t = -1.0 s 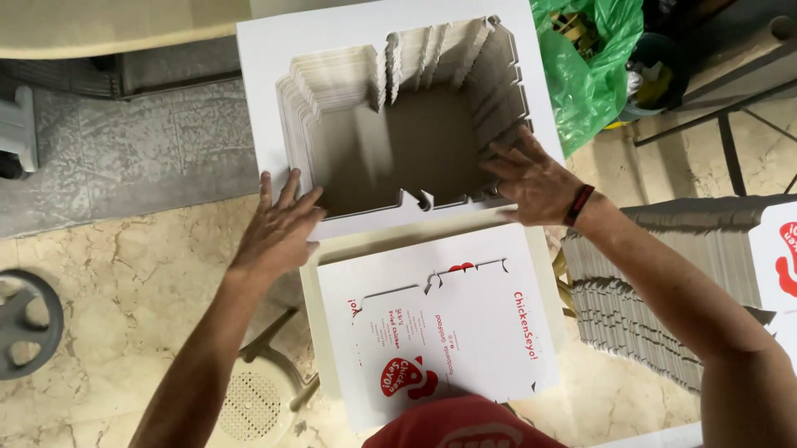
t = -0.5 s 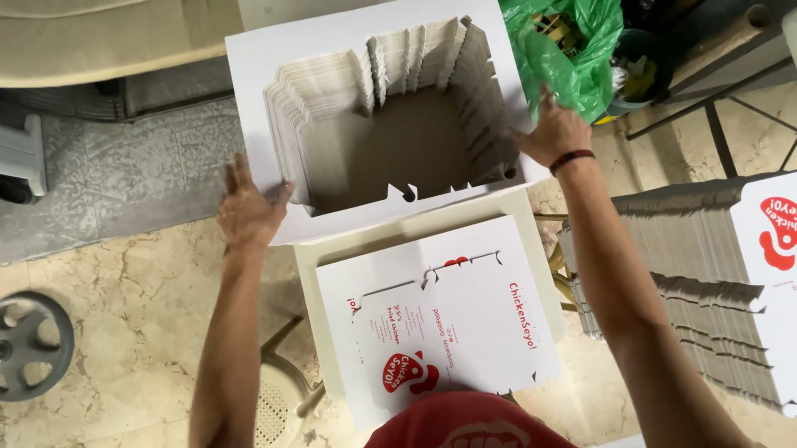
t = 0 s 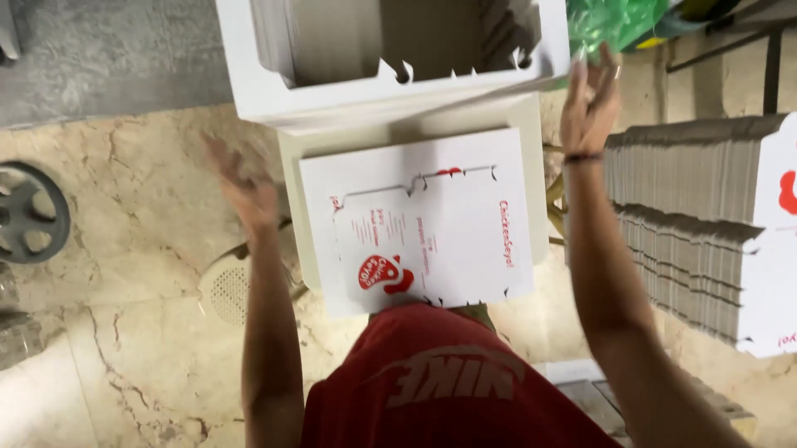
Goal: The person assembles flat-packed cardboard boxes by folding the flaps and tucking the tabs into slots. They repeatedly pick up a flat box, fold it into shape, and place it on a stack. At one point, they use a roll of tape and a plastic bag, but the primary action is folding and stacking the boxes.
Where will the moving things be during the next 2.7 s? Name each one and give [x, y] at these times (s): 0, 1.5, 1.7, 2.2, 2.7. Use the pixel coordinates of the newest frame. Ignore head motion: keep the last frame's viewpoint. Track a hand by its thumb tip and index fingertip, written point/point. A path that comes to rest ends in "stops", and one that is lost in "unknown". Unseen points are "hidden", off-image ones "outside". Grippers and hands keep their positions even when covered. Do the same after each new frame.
die-cut white box blank with red ChickenSeyo print: [423, 243] outside outside outside outside
left hand: [263, 145]/[212, 137] outside outside outside [445, 245]/[425, 221]
right hand: [572, 68]/[596, 48] outside outside outside unknown

